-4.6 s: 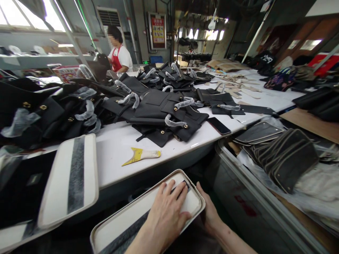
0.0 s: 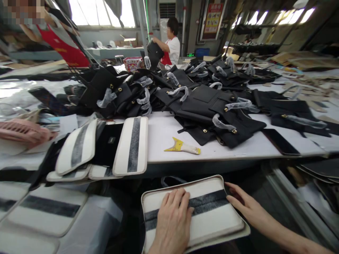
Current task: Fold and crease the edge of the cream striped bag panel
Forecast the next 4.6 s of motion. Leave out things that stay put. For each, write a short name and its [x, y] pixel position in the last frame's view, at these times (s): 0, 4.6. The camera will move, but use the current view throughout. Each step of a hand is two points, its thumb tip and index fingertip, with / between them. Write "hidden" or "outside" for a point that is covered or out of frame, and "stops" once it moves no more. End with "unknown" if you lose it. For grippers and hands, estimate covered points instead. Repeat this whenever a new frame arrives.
left hand: [189, 207]/[192, 195] [187, 187]/[189, 183]
right hand: [229, 195]/[226, 185] [182, 180]/[186, 182]

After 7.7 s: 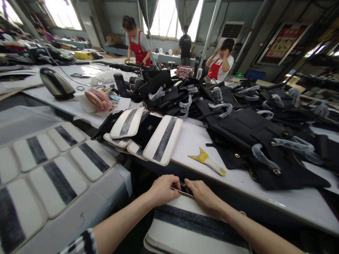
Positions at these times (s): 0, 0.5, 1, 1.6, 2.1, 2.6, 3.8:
cream bag panel with dark stripe: [195, 224] [196, 227] [194, 223] [190, 222] [188, 225] [195, 225] [199, 221]
left hand: [177, 194]/[179, 193] [177, 197]/[178, 196] [172, 198]/[173, 192] [161, 194]/[165, 190] [162, 194]/[164, 190] [166, 188]/[165, 189] [179, 194]/[182, 190]
right hand: [186, 178]/[186, 193] [182, 187]/[180, 197] [180, 190]/[176, 195] [171, 185]/[166, 193] [165, 188]/[167, 201] [165, 188]/[164, 195] [201, 201]/[193, 193]

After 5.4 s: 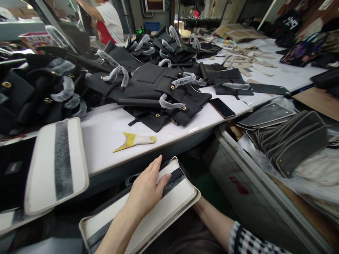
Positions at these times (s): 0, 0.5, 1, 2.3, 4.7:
cream bag panel with dark stripe: [139, 210] [144, 216] [143, 210] [137, 226] [141, 211]
left hand: [167, 175]/[162, 159] [171, 180]/[169, 165] [171, 181]/[164, 163] [176, 217]/[186, 207] [186, 203]/[188, 211]

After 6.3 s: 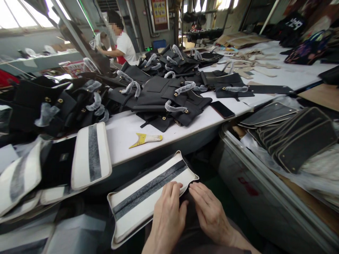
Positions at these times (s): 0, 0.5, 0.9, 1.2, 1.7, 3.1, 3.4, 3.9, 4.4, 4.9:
left hand: [180, 200]/[182, 189] [173, 193]/[175, 200] [173, 193]/[174, 198] [166, 199]/[165, 195] [161, 200]/[162, 205] [140, 233]/[140, 226] [144, 231]/[145, 227] [141, 222]/[143, 225] [139, 221]/[140, 228] [136, 228]/[136, 229]
right hand: [201, 202]/[189, 190] [198, 204]/[187, 190] [193, 204]/[182, 190] [190, 203]/[181, 190] [178, 215]/[168, 202] [155, 218]/[145, 221] [156, 221]/[146, 229] [163, 218]/[152, 211] [168, 224]/[154, 215] [157, 232]/[146, 223]

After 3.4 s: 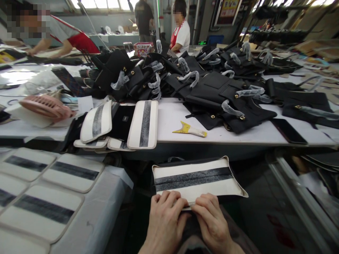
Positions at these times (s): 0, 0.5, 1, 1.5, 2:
left hand: [184, 211]/[187, 208] [186, 202]/[186, 205] [184, 200]/[183, 206] [180, 204]/[180, 205] [168, 208]/[169, 207]
right hand: [201, 209]/[192, 211] [209, 211]/[203, 199] [207, 218]/[197, 203] [195, 219]/[187, 205] [189, 219]/[183, 206]

